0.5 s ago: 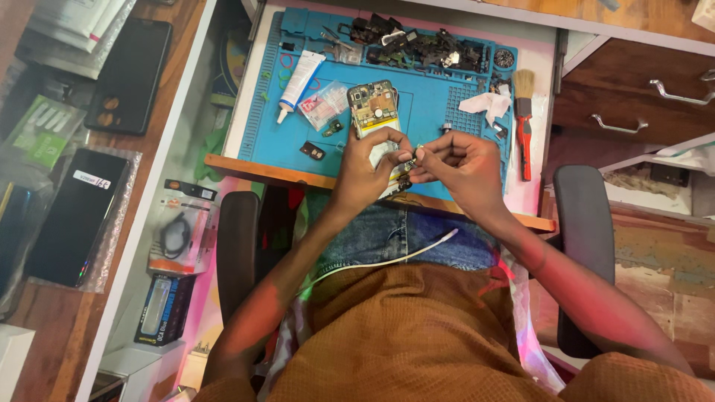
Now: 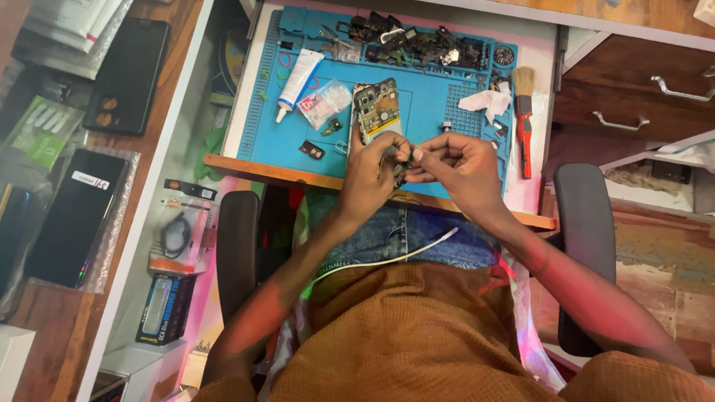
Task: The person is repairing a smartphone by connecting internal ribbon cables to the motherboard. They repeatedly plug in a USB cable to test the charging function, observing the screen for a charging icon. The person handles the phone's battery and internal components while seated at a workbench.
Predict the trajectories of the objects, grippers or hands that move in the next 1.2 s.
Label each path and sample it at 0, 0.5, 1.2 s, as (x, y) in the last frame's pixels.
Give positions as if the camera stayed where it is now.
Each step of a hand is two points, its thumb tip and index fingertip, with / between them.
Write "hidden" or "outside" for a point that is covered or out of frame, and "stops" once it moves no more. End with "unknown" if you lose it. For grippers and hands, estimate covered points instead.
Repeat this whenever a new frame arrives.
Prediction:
opened smartphone with exposed motherboard and battery: (382, 132) (367, 128) (342, 117)
small green circuit board: (402, 169) (412, 154) (415, 151)
left hand: (403, 149)/(401, 153) (384, 127)/(389, 129) (361, 115)/(366, 101)
right hand: (420, 151)/(416, 154) (428, 146)/(422, 148) (430, 145)/(425, 143)

